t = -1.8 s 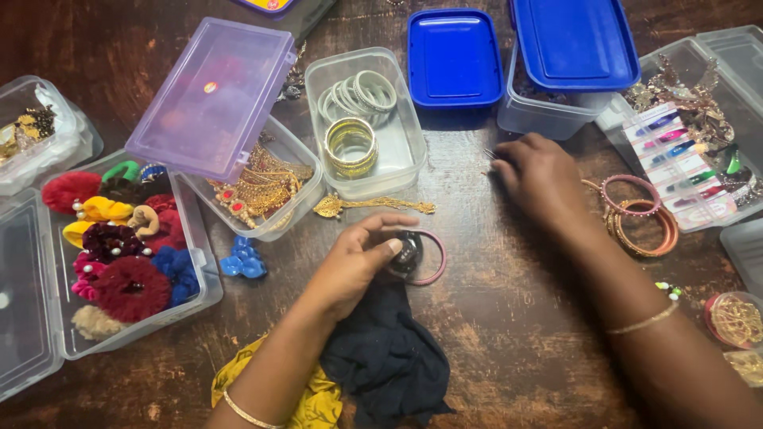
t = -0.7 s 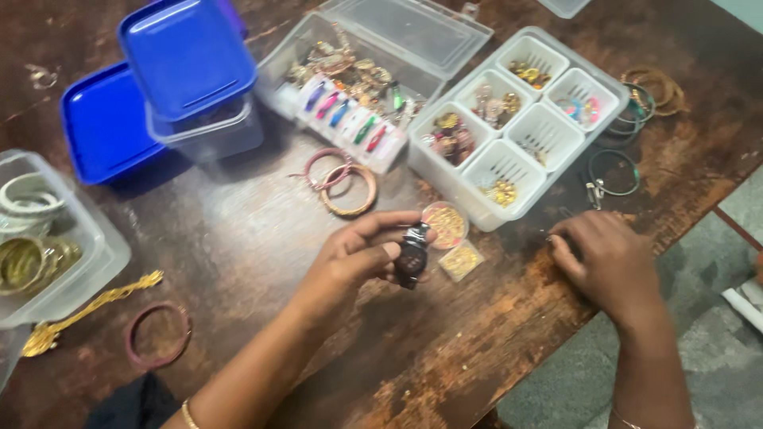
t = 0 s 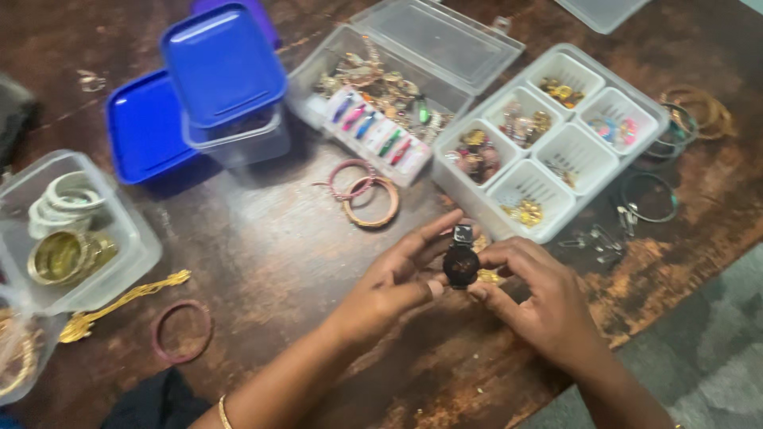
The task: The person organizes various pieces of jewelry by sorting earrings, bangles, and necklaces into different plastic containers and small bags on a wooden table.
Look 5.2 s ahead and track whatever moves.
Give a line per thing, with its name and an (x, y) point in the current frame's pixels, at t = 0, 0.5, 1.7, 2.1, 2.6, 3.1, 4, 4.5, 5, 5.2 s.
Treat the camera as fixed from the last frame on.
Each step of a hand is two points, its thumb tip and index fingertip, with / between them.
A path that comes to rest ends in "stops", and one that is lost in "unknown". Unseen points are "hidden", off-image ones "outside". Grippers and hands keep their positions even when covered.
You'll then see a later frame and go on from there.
black wristwatch: (461, 262) (359, 264) (283, 120) (241, 128) (81, 271) outside outside outside outside outside
left hand: (440, 292)/(458, 216) (311, 299)/(325, 265) (280, 278)/(285, 253) (258, 284)/(268, 263) outside/(194, 404) outside outside outside outside outside
right hand: (476, 285)/(489, 257) (371, 264)/(364, 266) (284, 106)/(282, 110) (242, 116)/(238, 117) (94, 283)/(95, 263) outside outside outside outside outside

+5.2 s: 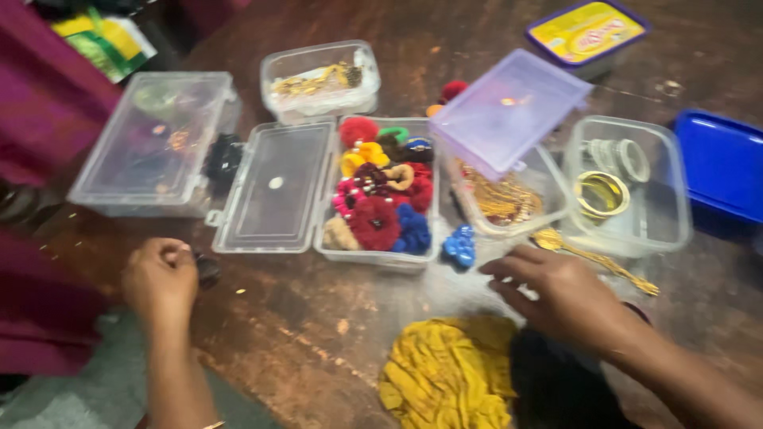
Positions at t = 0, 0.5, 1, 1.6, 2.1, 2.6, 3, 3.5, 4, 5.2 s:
translucent purple lid: (510, 111) (501, 107) (455, 90) (416, 81) (417, 76) (415, 97) (414, 101) (434, 107) stops
ChocoStar tub with yellow lid: (587, 32) (587, 32) (587, 32) (587, 32) (587, 32) (564, 43) (597, 42) outside (762, 343) outside
gold chain with pendant: (576, 253) (576, 253) (576, 253) (576, 253) (576, 253) (576, 253) (576, 253) (576, 253) (560, 251) (666, 312)
left hand: (185, 249)/(181, 247) (465, 169)/(459, 115) (463, 149)/(449, 117) (447, 136)/(426, 117) (436, 125)/(409, 106) (449, 148)/(436, 122) (448, 153)/(439, 116) (520, 255)/(525, 252) (516, 244)/(514, 244) (656, 283)/(641, 278)
right hand: (494, 292)/(484, 276) (574, 237)/(570, 220) (502, 238)/(483, 216) (546, 113)/(540, 111) (512, 113)/(516, 110) (550, 86)/(559, 61) (619, 70)/(629, 60) outside outside (696, 329)/(672, 283)

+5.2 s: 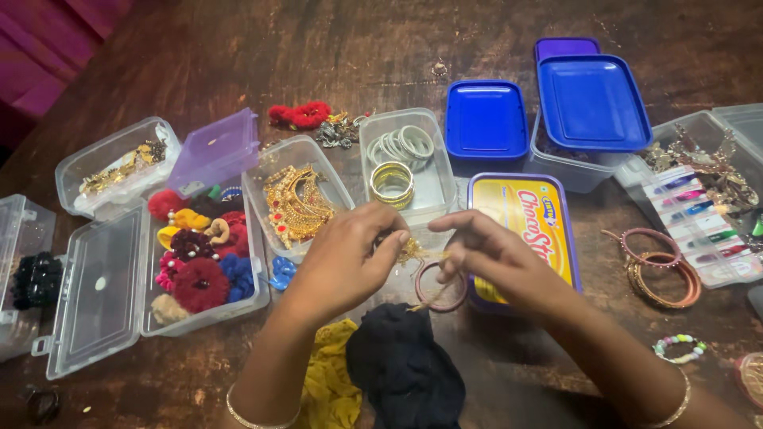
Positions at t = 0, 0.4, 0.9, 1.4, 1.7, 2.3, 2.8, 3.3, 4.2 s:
gold chain with pendant: (423, 256) (421, 251) (430, 254) (452, 231) (463, 212) (489, 192) (565, 123) (531, 173) (444, 220)
left hand: (403, 237)/(398, 236) (417, 237)/(412, 243) (429, 235)/(428, 239) (428, 232)/(451, 220) (443, 233)/(450, 223) (433, 228)/(439, 215) (366, 193)/(384, 184) (328, 188)/(352, 144) (348, 273)/(350, 255)
right hand: (452, 259)/(435, 228) (443, 262)/(437, 239) (465, 251)/(457, 250) (478, 212)/(471, 211) (474, 193)/(466, 182) (506, 160)/(500, 146) (607, 92)/(607, 80) (574, 156)/(565, 146) (470, 193)/(457, 188)

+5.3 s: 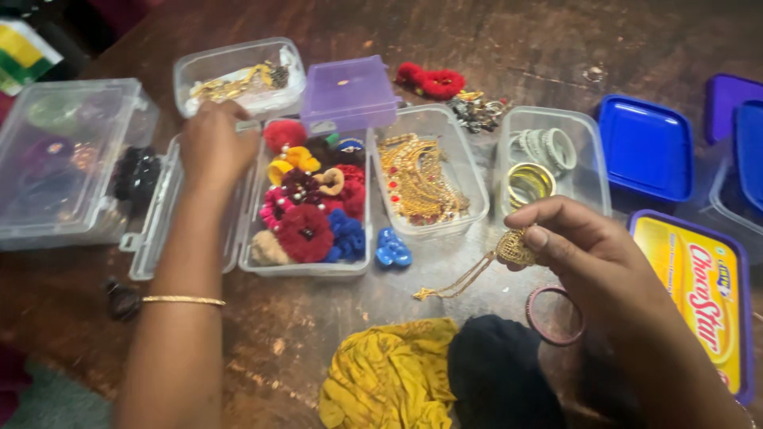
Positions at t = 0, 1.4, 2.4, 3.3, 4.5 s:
gold chain with pendant: (498, 254) (603, 377) hidden outside outside
clear tub with white tissue and gold jewelry: (240, 81) hidden (590, 52) (741, 79) (741, 79)
right hand: (532, 236)/(514, 228) (654, 377)/(628, 368) outside outside outside

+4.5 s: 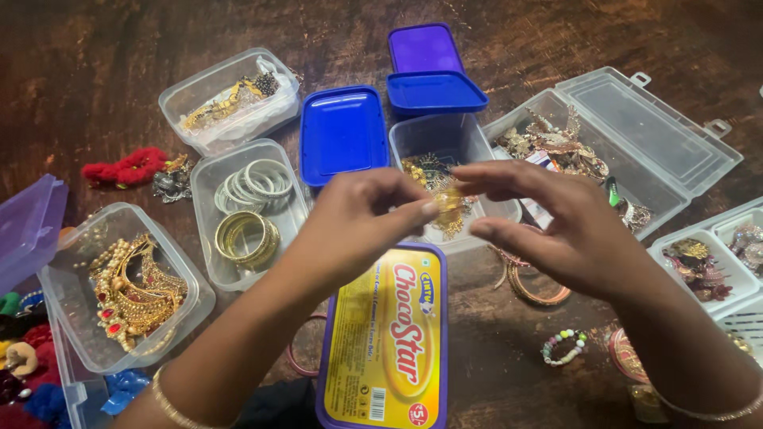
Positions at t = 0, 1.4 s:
gold chain with pendant: (448, 207) (451, 190)
left hand: (427, 207)/(425, 210) (452, 106)/(454, 105)
right hand: (480, 226)/(468, 181) (474, 211)/(455, 194)

